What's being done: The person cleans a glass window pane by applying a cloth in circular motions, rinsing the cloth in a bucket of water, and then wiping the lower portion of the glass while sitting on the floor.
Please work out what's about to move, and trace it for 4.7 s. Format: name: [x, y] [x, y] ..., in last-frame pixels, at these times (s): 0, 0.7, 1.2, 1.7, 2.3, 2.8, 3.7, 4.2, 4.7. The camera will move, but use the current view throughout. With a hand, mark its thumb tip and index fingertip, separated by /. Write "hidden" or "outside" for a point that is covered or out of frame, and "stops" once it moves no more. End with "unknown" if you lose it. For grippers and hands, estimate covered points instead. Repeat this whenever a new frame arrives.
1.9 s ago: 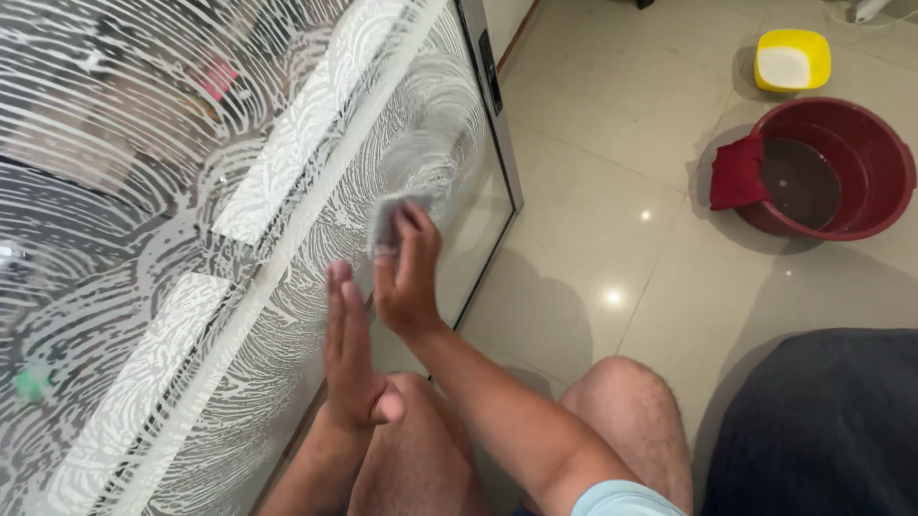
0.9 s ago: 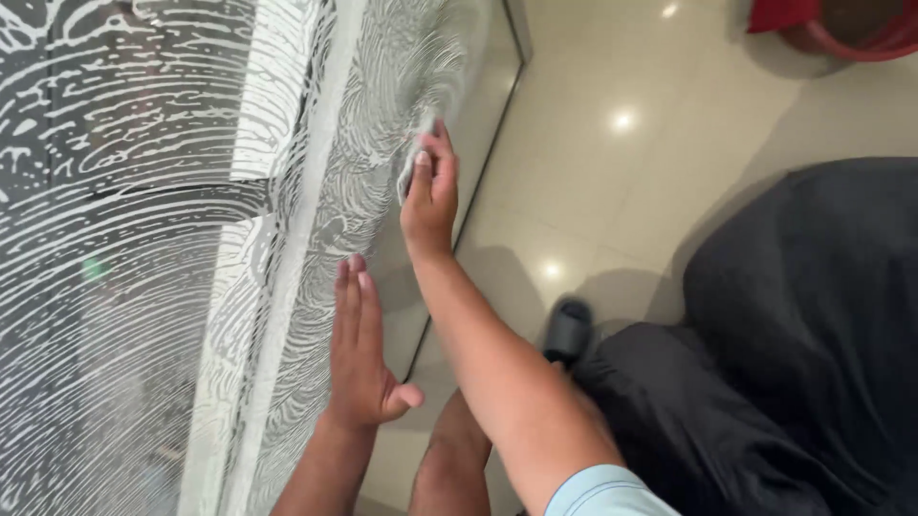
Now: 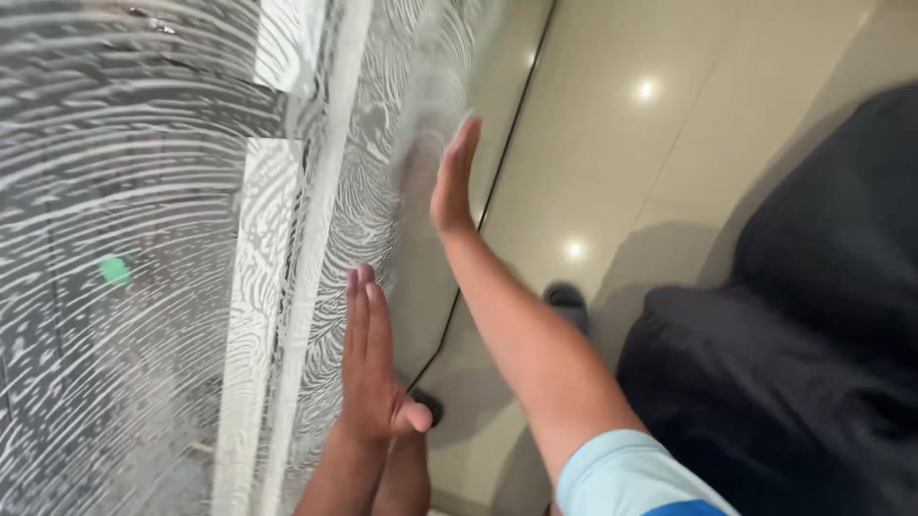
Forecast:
small grey scrubbing cloth: [458, 143] [453, 200] [391, 258] [394, 241] [397, 303] [378, 357] [402, 329] [435, 322] [436, 296]
left hand: [426, 425]/[370, 293] [398, 449]/[361, 322] [390, 476]/[360, 337] [355, 506]/[325, 370] outside/[333, 398] outside/[339, 393] [407, 477]/[397, 368] [421, 461]/[412, 360] [412, 477]/[403, 370]
right hand: [447, 160]/[463, 124] [434, 215]/[452, 179] [381, 292]/[401, 233] [382, 281]/[406, 229] [382, 324]/[405, 283] [366, 389]/[387, 343] [383, 357]/[410, 318] [429, 313]/[443, 293] [435, 299]/[446, 272]

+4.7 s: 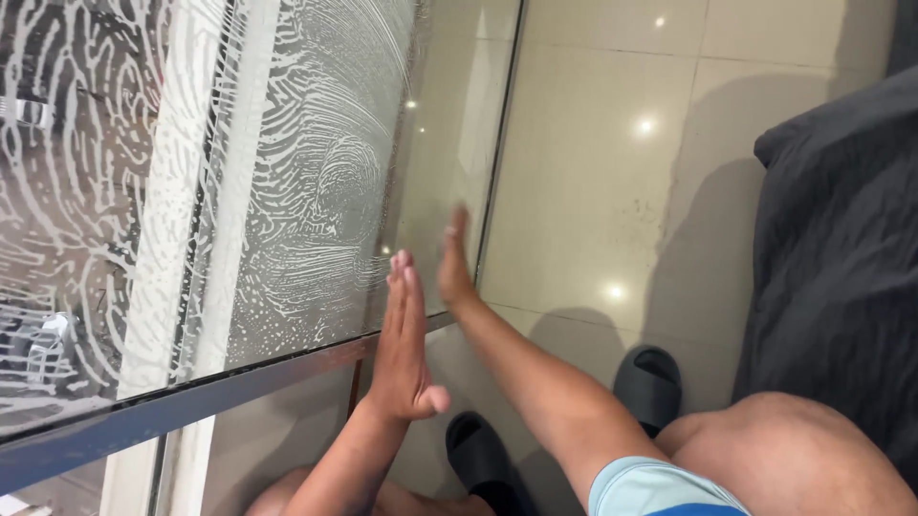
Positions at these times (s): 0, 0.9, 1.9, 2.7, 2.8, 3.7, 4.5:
small grey scrubbing cloth: [452, 234] [387, 216] [371, 153] [422, 163] [375, 216] [423, 167] [468, 236]
left hand: [443, 400]/[407, 269] [419, 393]/[369, 244] [432, 360]/[381, 241] [415, 371]/[355, 236] [417, 365]/[356, 232] [435, 332]/[384, 231] [440, 318]/[393, 227]
right hand: [450, 231]/[457, 206] [392, 253]/[393, 202] [373, 195]/[375, 141] [416, 195]/[425, 151] [388, 237]/[397, 190] [418, 189]/[428, 147] [463, 238]/[470, 224]

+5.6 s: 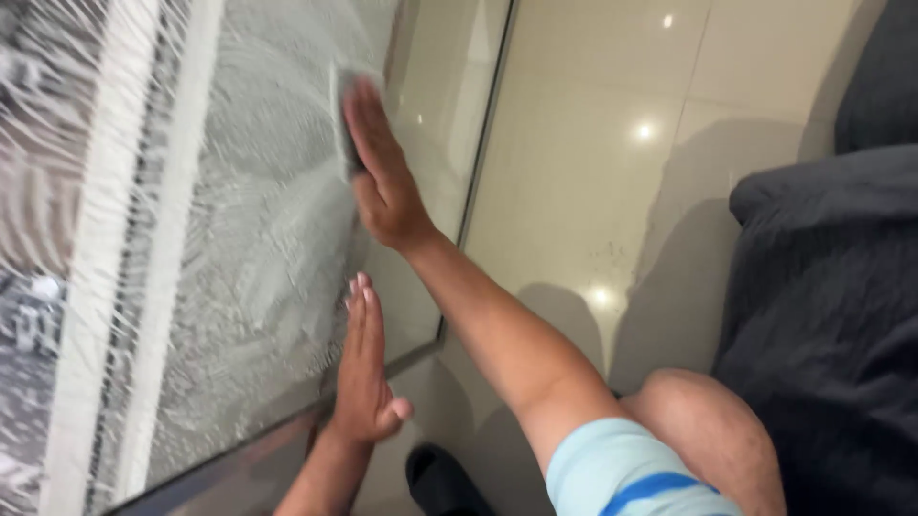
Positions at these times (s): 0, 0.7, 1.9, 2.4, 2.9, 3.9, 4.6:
small grey scrubbing cloth: [350, 118] [345, 117] [389, 79] [376, 135] [314, 151] [388, 200] [416, 195]
left hand: [407, 405]/[368, 295] [410, 413]/[374, 300] [413, 413]/[370, 296] [402, 429]/[357, 307] outside/[291, 378] [373, 431]/[289, 303] [408, 282]/[360, 214]
right hand: [377, 175]/[365, 107] [349, 164]/[346, 95] [371, 122]/[390, 69] [348, 138]/[383, 105] [288, 194]/[327, 135] [373, 216]/[388, 176] [405, 207]/[420, 182]

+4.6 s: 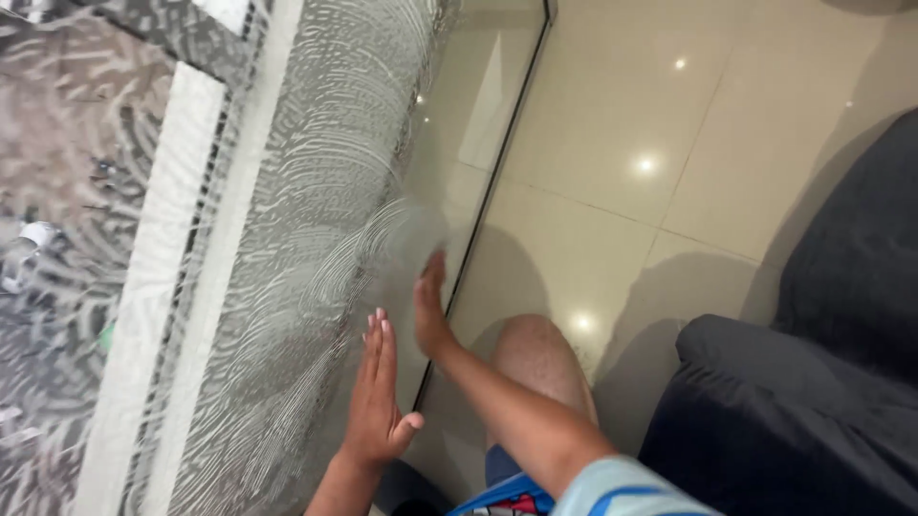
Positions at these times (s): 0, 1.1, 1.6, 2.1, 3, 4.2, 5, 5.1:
small grey scrubbing cloth: [432, 268] [467, 254] [402, 208] [412, 214] [449, 179] [493, 165] [444, 71] [464, 116]
left hand: [423, 416]/[385, 321] [447, 380]/[408, 300] [452, 378]/[401, 285] [455, 363]/[402, 262] [461, 326]/[410, 237] [480, 300]/[425, 218] [484, 279]/[426, 192] [482, 278]/[423, 190]
right hand: [420, 280]/[438, 253] [453, 252]/[463, 229] [415, 249]/[422, 200] [414, 252]/[421, 208] [442, 199]/[454, 162] [491, 152]/[500, 148] [447, 114]/[451, 58] [460, 138]/[470, 102]

